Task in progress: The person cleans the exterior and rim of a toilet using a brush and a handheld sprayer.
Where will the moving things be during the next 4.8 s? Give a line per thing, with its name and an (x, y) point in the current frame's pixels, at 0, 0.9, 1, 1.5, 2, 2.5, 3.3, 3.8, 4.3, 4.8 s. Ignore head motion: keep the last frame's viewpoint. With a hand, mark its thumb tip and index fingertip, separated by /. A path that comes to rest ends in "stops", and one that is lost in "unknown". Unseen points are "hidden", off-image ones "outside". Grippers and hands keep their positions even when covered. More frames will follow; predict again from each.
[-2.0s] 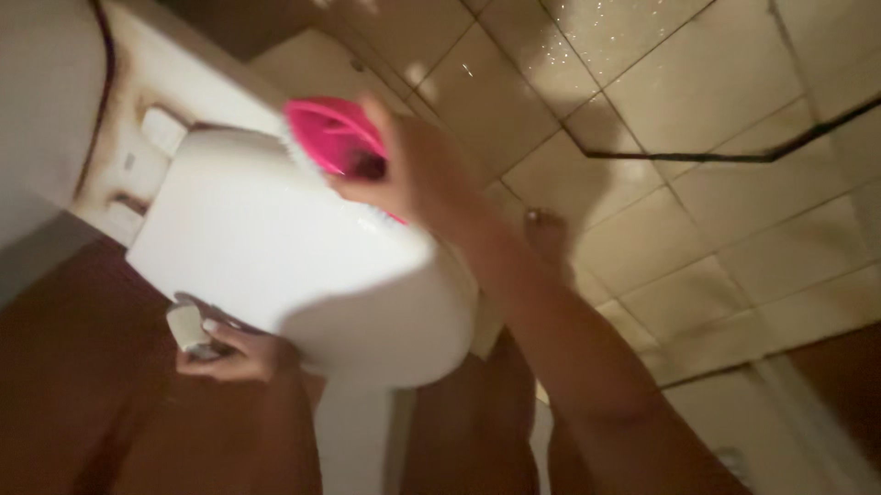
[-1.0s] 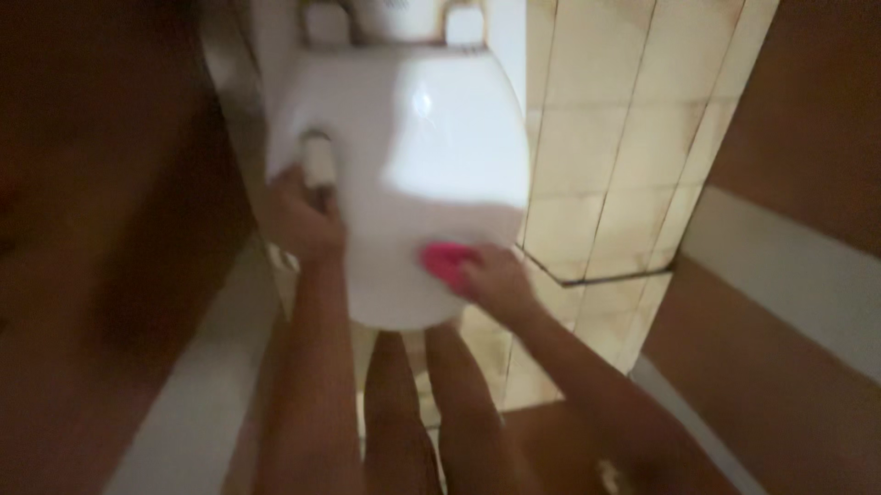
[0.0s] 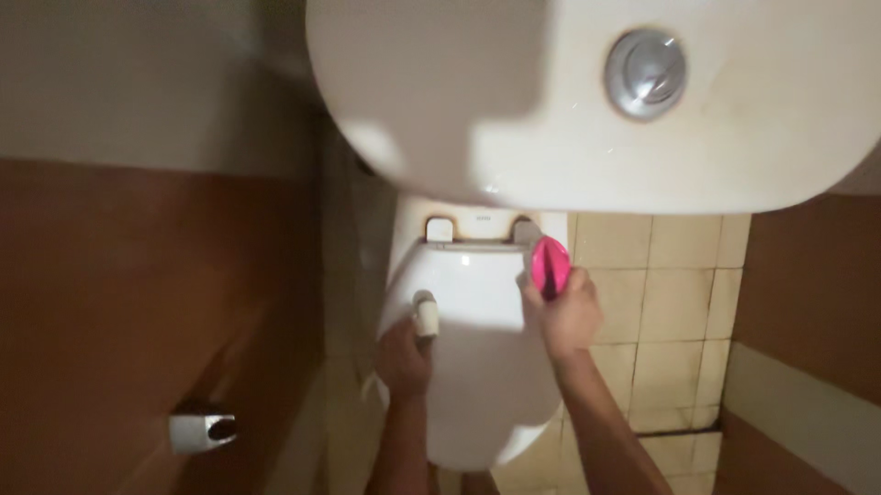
pink scrub brush: (549, 268) (523, 246) (469, 269) (361, 304) (365, 297) (404, 323) (440, 319) (469, 325) (495, 398) (519, 358)
white handheld bidet sprayer with hose: (425, 315) (430, 307) (428, 316) outside outside (443, 489) outside outside outside outside
left hand: (431, 329)/(410, 314) (438, 323)/(416, 312) (432, 340)/(411, 328) (418, 486)/(401, 480) (430, 491)/(416, 478) (441, 488)/(428, 475) outside/(424, 481) outside/(428, 484) outside/(432, 485) outside/(437, 486)
right hand: (514, 282)/(536, 280) (504, 273)/(532, 261) (467, 296)/(485, 271) (383, 327)/(381, 299) (390, 308)/(376, 286) (426, 337)/(424, 316) (452, 345)/(456, 311) (477, 343)/(476, 315) (493, 395)/(472, 386) (513, 370)/(526, 349)

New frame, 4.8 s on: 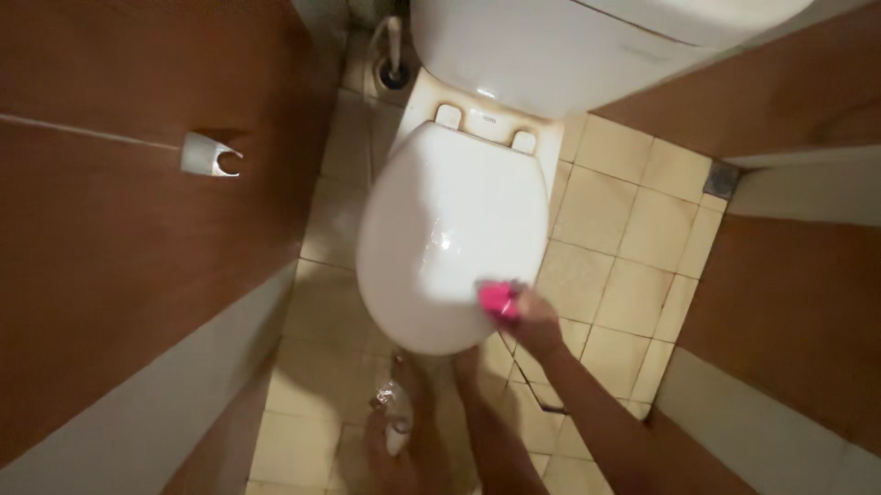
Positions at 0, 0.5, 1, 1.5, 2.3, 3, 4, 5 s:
pink scrub brush: (500, 300) (451, 254) (452, 188) (370, 284) (447, 301) (505, 314) (460, 334) (481, 345)
white handheld bidet sprayer with hose: (396, 435) (369, 422) (352, 352) (342, 321) (335, 287) (333, 284) (393, 304) (434, 306)
left hand: (405, 421)/(395, 402) (376, 425)/(366, 407) (362, 362)/(345, 351) (361, 325)/(339, 309) (354, 299)/(323, 281) (352, 291)/(340, 279) (403, 310)/(399, 298) (450, 299)/(441, 289)
right hand: (492, 310)/(508, 293) (439, 274)/(456, 257) (432, 208)/(467, 191) (388, 269)/(388, 252) (392, 283)/(395, 282) (496, 313)/(507, 310) (435, 328)/(469, 335) (477, 338)/(500, 344)

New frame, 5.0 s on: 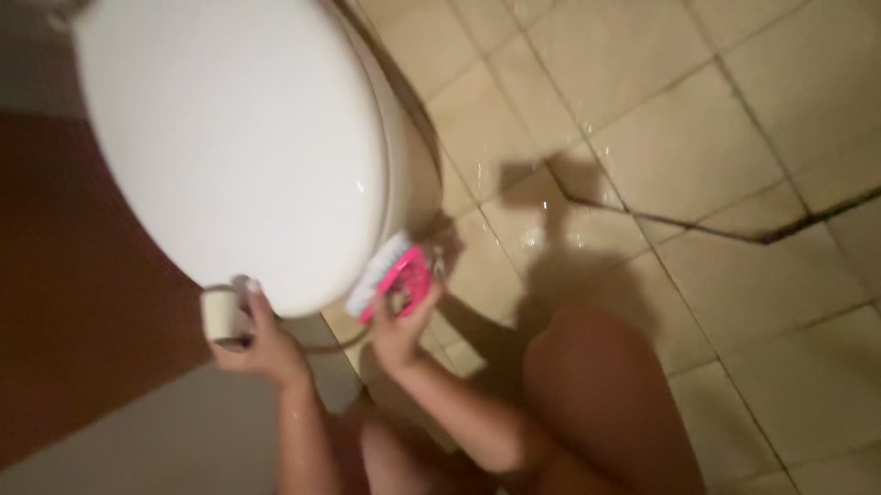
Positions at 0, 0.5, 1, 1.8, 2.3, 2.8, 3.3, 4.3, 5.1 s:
pink scrub brush: (394, 281) (438, 189) (415, 102) (417, 144) (426, 197) (448, 191) (431, 223) (288, 274) (80, 233)
white handheld bidet sprayer with hose: (224, 315) (251, 296) (270, 366) (257, 336) (225, 341) (231, 316) (204, 283) (118, 345) (125, 363)
left hand: (247, 286)/(224, 286) (276, 282)/(255, 278) (292, 314)/(275, 307) (288, 297)/(271, 290) (268, 305)/(250, 298) (262, 291)/(243, 283) (223, 289)/(207, 273) (129, 343)/(98, 346) (123, 363)/(123, 358)
right hand: (379, 278)/(428, 253) (426, 173)/(446, 128) (411, 109)/(413, 65) (395, 168)/(415, 97) (416, 182)/(431, 147) (438, 165)/(436, 155) (420, 229)/(449, 188) (327, 278)/(283, 290) (72, 224)/(43, 210)

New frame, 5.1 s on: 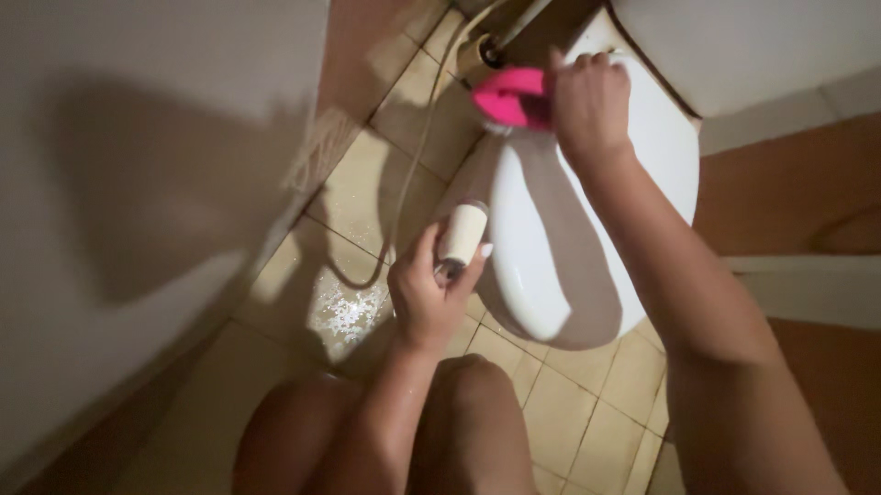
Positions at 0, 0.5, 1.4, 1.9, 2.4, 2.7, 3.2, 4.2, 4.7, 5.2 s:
pink scrub brush: (518, 100) (463, 137) (638, 281) (619, 206) (622, 252) (643, 400) outside outside outside outside
white handheld bidet sprayer with hose: (463, 235) (450, 233) (506, 290) (515, 315) (472, 326) (527, 270) (716, 175) (644, 194) (632, 264) (752, 304)
left hand: (486, 248)/(454, 221) (474, 243)/(446, 218) (482, 281)/(485, 285) (502, 310)/(503, 309) (482, 309)/(462, 313) (500, 263)/(494, 282) (734, 137)/(649, 219) (644, 165)/(580, 208) (631, 229)/(570, 256) (767, 277)/(691, 301)
right hand: (536, 100)/(555, 78) (496, 162)/(502, 118) (610, 297)/(656, 296) (592, 221)/(644, 214) (604, 275)/(650, 248) (626, 428)/(669, 400) outside outside outside outside

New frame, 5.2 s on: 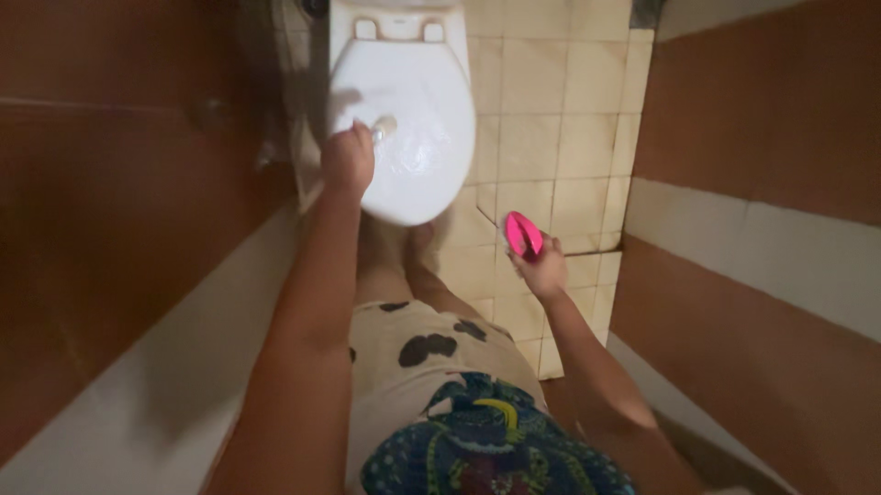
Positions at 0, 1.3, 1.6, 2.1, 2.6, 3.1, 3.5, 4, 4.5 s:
pink scrub brush: (522, 237) (536, 253) (530, 254) (538, 257) (522, 246) (513, 234) (520, 240) stops
white handheld bidet sprayer with hose: (383, 128) (351, 134) (367, 184) (306, 127) (327, 158) (390, 185) (452, 209) (450, 167) (451, 101)
left hand: (364, 120)/(366, 142) (331, 127)/(330, 135) (349, 173)/(348, 188) (299, 134)/(305, 143) (313, 157)/(316, 167) (375, 184)/(378, 194) (442, 199)/(432, 202) (442, 160)/(426, 173) (441, 92)/(426, 114)
right hand: (508, 253)/(533, 231) (520, 266)/(547, 251) (515, 269)/(544, 249) (520, 274)/(546, 257) (505, 261)/(531, 242) (499, 249)/(525, 228) (507, 256)/(534, 238) (498, 252)/(526, 249) (504, 250)/(530, 248)

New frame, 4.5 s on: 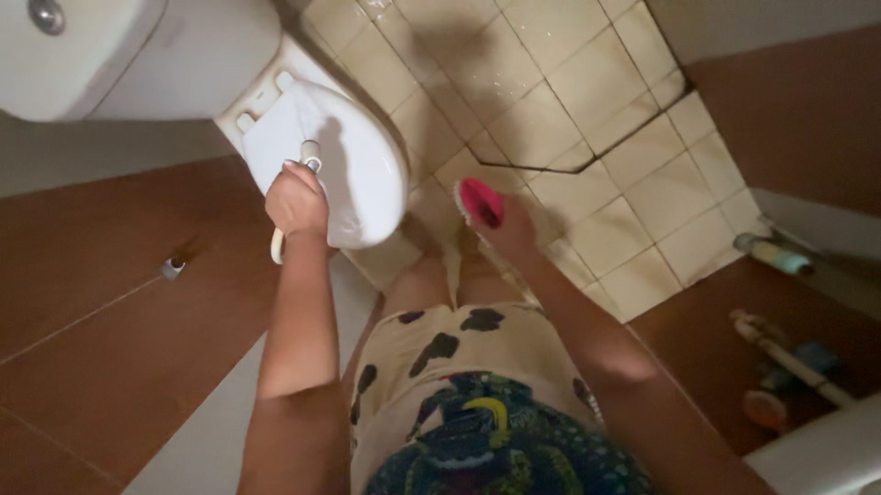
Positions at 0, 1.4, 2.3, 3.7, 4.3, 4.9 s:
pink scrub brush: (480, 203) (388, 138) (138, 168) (218, 181) (179, 181) (159, 183)
white handheld bidet sprayer with hose: (311, 155) (206, 234) (259, 312) (276, 315) (293, 299) (294, 296)
left hand: (294, 161)/(305, 182) (225, 241)/(227, 244) (261, 301)/(252, 309) (280, 308)/(273, 315) (301, 293)/(286, 301) (305, 291)/(285, 301)
right hand: (469, 221)/(493, 197) (384, 162)/(382, 127) (169, 176)/(117, 138) (236, 189)/(211, 168) (200, 190)/(167, 168) (179, 192)/(146, 171)

